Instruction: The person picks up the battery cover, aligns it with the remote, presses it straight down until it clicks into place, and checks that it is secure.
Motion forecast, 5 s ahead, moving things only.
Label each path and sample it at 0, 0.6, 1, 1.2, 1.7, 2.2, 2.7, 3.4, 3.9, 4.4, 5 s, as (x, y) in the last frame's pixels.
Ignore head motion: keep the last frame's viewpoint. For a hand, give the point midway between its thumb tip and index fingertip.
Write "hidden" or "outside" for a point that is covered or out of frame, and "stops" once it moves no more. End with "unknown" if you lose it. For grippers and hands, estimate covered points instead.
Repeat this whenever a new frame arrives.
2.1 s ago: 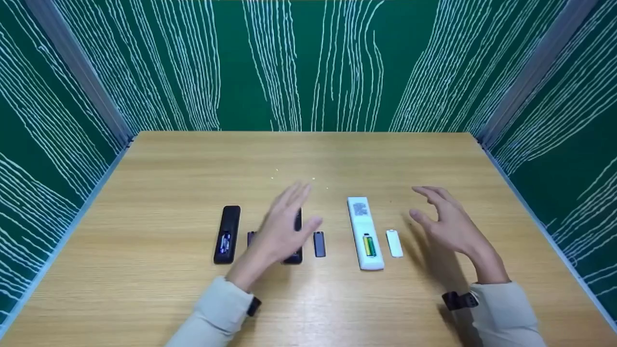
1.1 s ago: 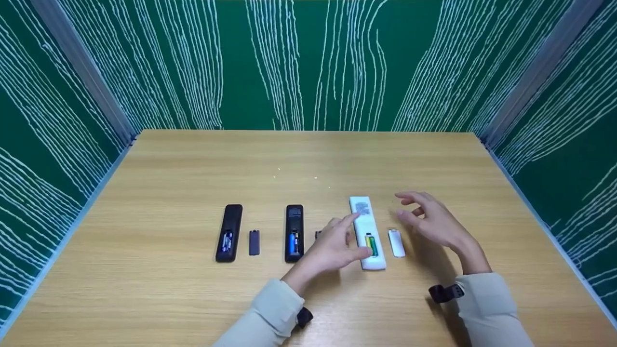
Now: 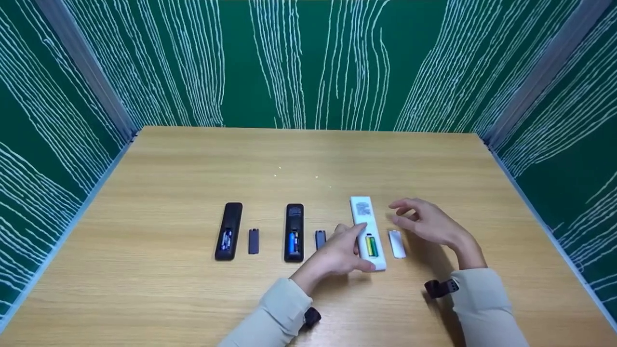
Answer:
white battery cover: (397, 244) (397, 244) (397, 244) (397, 244) (397, 243) (396, 244) (397, 241) (392, 235) (386, 230) (377, 231) (374, 235)
right hand: (403, 212) (404, 220) (404, 226) (404, 229) (405, 230) (403, 231) (404, 230) (403, 221) (399, 216) (389, 217) (387, 220)

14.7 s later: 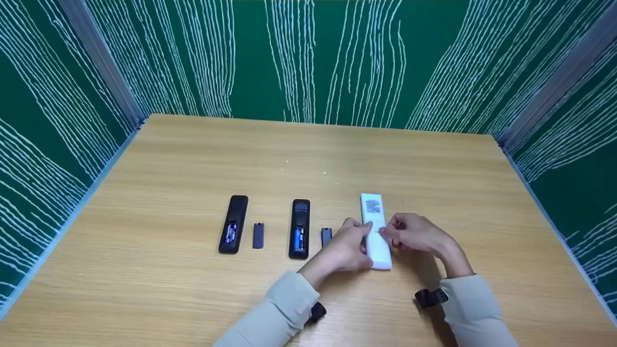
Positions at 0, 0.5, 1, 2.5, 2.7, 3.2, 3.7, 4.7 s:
right hand: (397, 232) (397, 233) (396, 236) (399, 248) (400, 247) (398, 242) stops

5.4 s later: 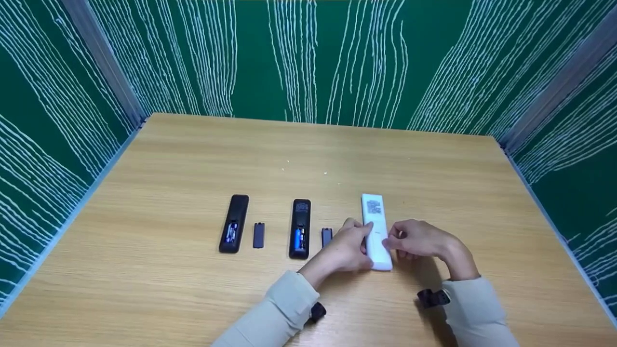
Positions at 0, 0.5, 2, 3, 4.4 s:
left hand: (382, 242) (382, 241) (382, 241) (382, 241) (325, 202)
right hand: (400, 244) (400, 248) (399, 242) (398, 238) (389, 206)

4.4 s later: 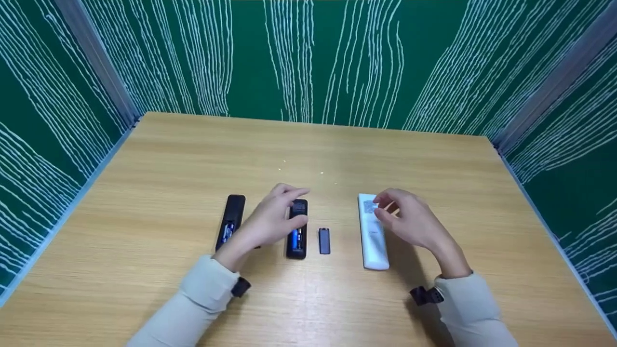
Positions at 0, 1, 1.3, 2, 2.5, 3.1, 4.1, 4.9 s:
left hand: (322, 202) (305, 213) (306, 215) (310, 218) (310, 221) (308, 225) (307, 231) (307, 232)
right hand: (386, 205) (347, 203) (340, 203) (335, 203) (333, 204) (333, 206) (332, 207) (332, 219)

